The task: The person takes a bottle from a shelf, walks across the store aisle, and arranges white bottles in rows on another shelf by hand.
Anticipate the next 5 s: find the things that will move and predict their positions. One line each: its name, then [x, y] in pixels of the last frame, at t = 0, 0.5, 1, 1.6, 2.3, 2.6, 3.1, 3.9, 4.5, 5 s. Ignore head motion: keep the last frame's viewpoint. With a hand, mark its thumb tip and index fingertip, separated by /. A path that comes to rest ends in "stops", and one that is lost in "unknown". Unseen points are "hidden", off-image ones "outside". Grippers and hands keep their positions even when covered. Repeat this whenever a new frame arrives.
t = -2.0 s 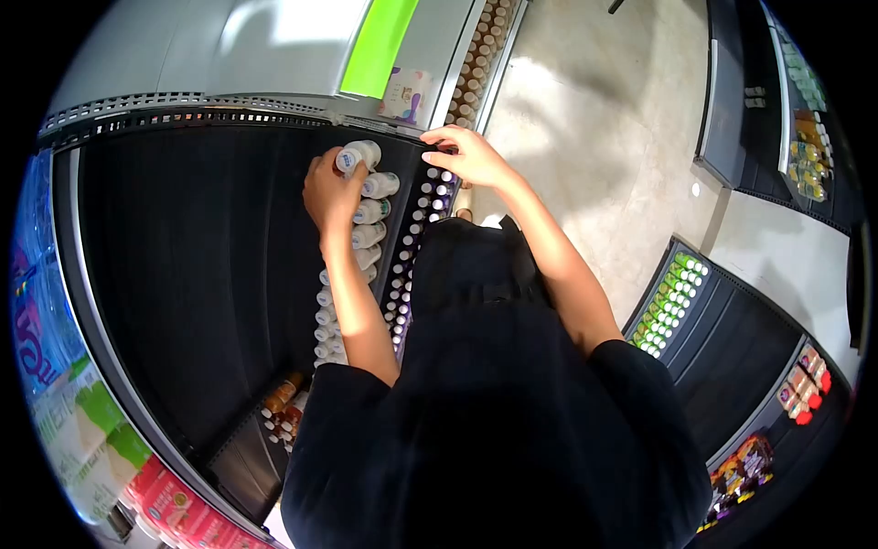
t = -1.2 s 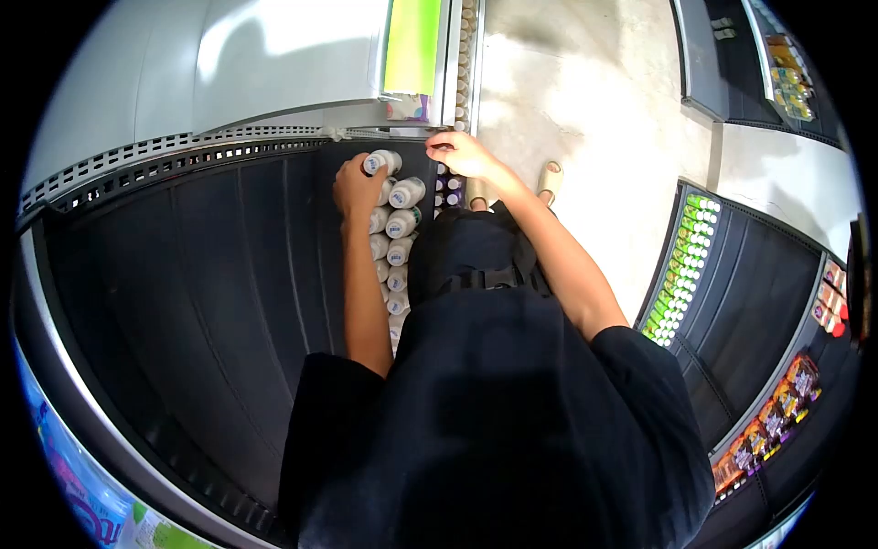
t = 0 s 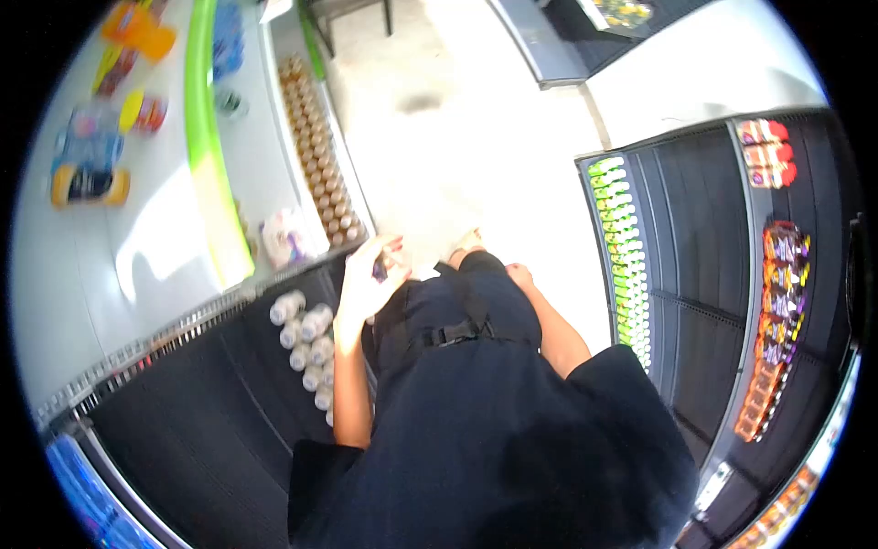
left hand: [406, 269]/[398, 240] [596, 266]/[598, 243] [665, 260]/[665, 248] [684, 188]/[686, 186] [681, 300]/[674, 308] [668, 377]/[663, 371] [652, 424]/[652, 414] [655, 471]/[655, 464] [639, 504]/[638, 499] [642, 506]/[640, 503]
right hand: [503, 266]/[504, 269] [541, 262]/[538, 263] [530, 298]/[523, 303] [620, 296]/[618, 291] [559, 304]/[556, 301] [586, 367]/[581, 364] [566, 365]/[562, 359] [597, 430]/[593, 425] [565, 455]/[562, 453] [588, 474]/[585, 471]

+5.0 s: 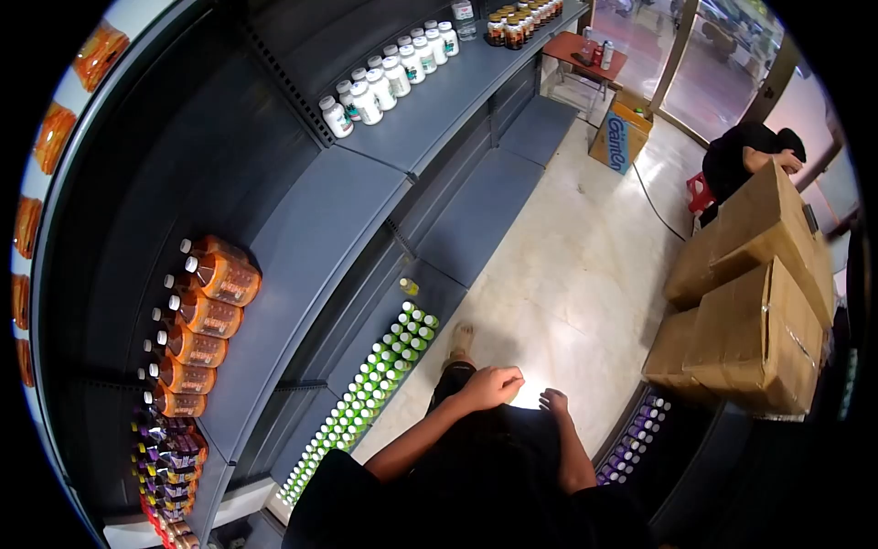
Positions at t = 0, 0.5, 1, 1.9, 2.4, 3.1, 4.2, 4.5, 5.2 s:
small white bottle with teal label: [366, 103] [366, 103] [365, 101] [435, 101] [562, 248] [504, 464] outside outside outside
left hand: [522, 382]/[519, 382] [434, 188]/[429, 180] [360, 115]/[341, 109] [435, 115]/[419, 106] [555, 272]/[556, 249] [497, 464]/[514, 460] outside outside outside
right hand: [545, 391]/[545, 388] [515, 201]/[511, 196] [368, 107]/[373, 95] [421, 103]/[447, 94] [553, 246]/[574, 245] [512, 481]/[496, 470] outside outside outside

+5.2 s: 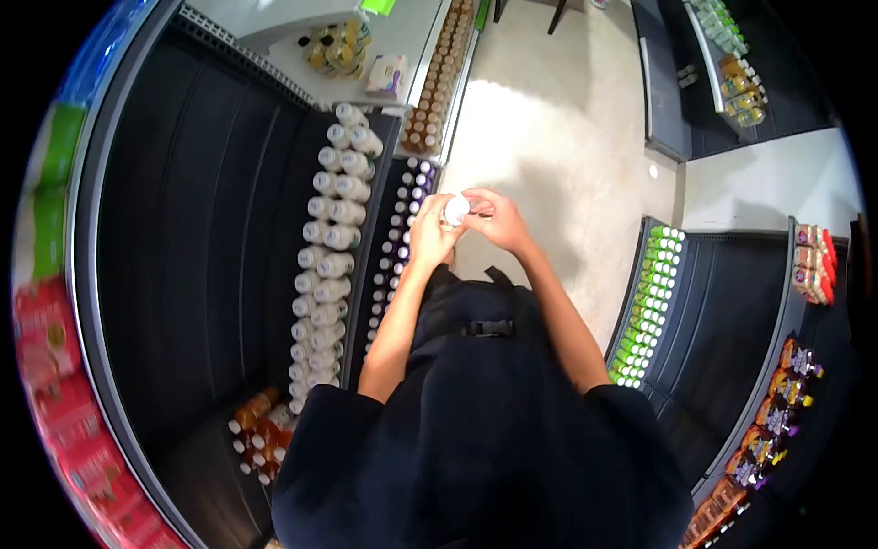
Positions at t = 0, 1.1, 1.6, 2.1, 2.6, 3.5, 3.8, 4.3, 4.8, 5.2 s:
small white bottle with teal label: [456, 210] [376, 109] [370, 117] [372, 114] [371, 126] [371, 126] [371, 126] [371, 126] [371, 126] hidden
left hand: [465, 223]/[454, 199] [376, 107]/[363, 96] [371, 110]/[357, 101] [356, 101]/[343, 94] [350, 108]/[336, 100] [366, 119]/[343, 111] [396, 114]/[376, 115] [448, 246]/[446, 258] [489, 329]/[491, 330] [559, 371]/[567, 363]
right hand: [460, 218]/[463, 195] [368, 97]/[375, 94] [366, 89]/[370, 103] [368, 86]/[373, 100] [368, 97]/[372, 112] [388, 108]/[394, 112] [403, 118]/[405, 119] [450, 128]/[448, 129] [489, 224]/[489, 220] [444, 306]/[444, 304]

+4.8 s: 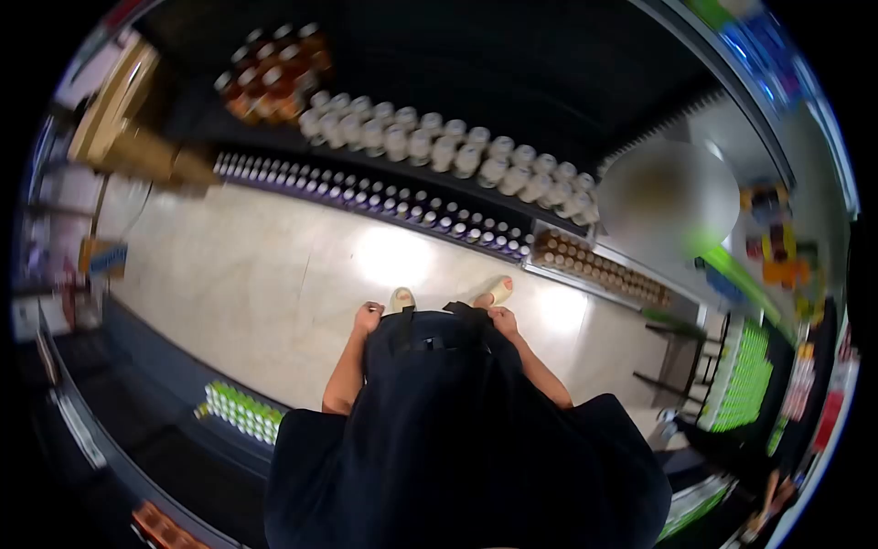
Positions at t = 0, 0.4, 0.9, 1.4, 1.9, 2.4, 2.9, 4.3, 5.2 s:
left hand: [384, 307]/[380, 309] [337, 379]/[343, 386] [347, 356]/[349, 357] [284, 305]/[289, 312] [258, 329]/[266, 335] [182, 341]/[188, 343] [239, 387]/[246, 386] [90, 454]/[93, 465] [93, 451]/[98, 464]
right hand: [488, 311]/[489, 310] [419, 265]/[418, 264] [313, 115]/[313, 97] [322, 108]/[328, 94] [311, 94]/[311, 80] [195, 157]/[197, 147] [203, 270]/[208, 272] [88, 451]/[90, 454] [92, 448]/[91, 453]

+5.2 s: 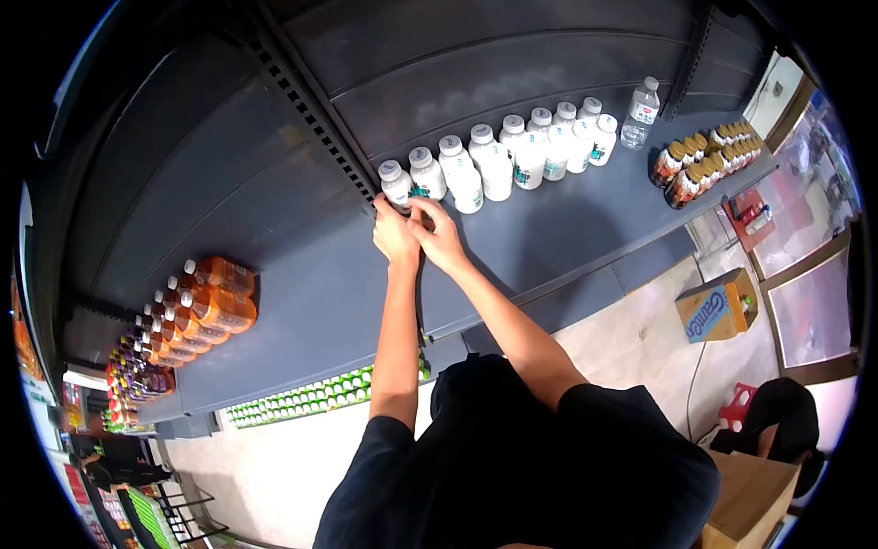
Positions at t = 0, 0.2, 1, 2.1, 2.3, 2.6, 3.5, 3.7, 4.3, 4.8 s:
small white bottle with teal label: [398, 185] [399, 185] [436, 195] [448, 294] [448, 294] [449, 270] [439, 276] [439, 278] stops
left hand: [416, 203]/[381, 196] [418, 199]/[385, 193] [454, 214]/[424, 197] [461, 317]/[430, 298] [463, 316]/[432, 297] [462, 299]/[434, 283] [451, 303]/[423, 282] [452, 306]/[425, 284] [455, 305]/[427, 282] [463, 298]/[430, 283]
right hand: [409, 221]/[410, 199] [417, 221]/[421, 192] [446, 243]/[454, 205] [457, 318]/[456, 279] [460, 315]/[453, 278] [457, 294]/[454, 255] [448, 298]/[451, 262] [448, 299]/[451, 263] [449, 298]/[451, 261] [457, 295]/[456, 261]

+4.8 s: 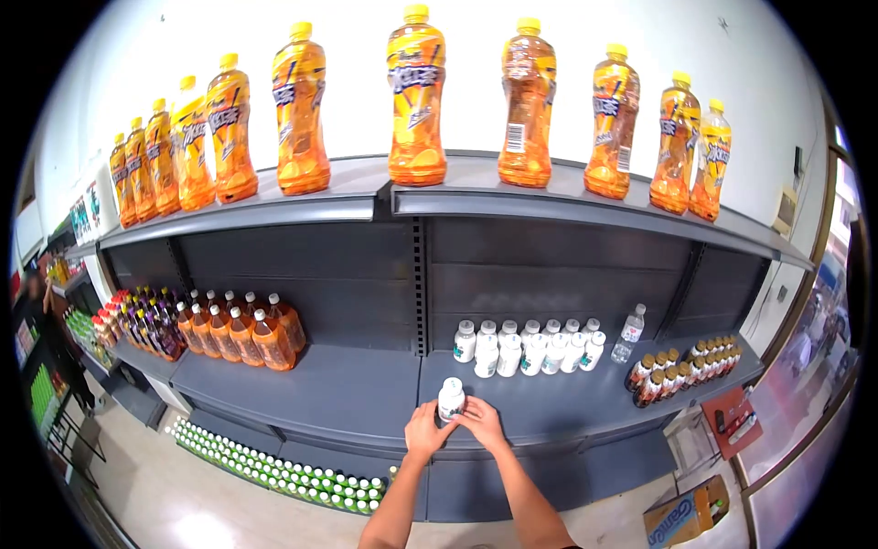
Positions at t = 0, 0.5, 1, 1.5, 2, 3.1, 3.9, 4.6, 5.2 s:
small white bottle with teal label: [451, 401] [457, 401] [467, 386] stops
small white bottle with teal label: [465, 342] [465, 342] [465, 342] [465, 342] [465, 342] [466, 326] [474, 399] [456, 407] [455, 408]
left hand: [457, 420]/[439, 402] [461, 423]/[442, 403] [440, 407]/[438, 401] [426, 398]/[433, 404] [429, 389]/[429, 388] [468, 333]/[457, 317] [483, 412]/[467, 397] [456, 419]/[441, 407] [504, 372]/[481, 360]
right hand: [453, 417]/[461, 398] [486, 402]/[483, 392] [494, 397]/[488, 389] [486, 399]/[482, 388] [479, 404]/[482, 389] [478, 348]/[485, 332] [479, 419]/[487, 397] [470, 423]/[475, 397] [513, 386]/[518, 374]

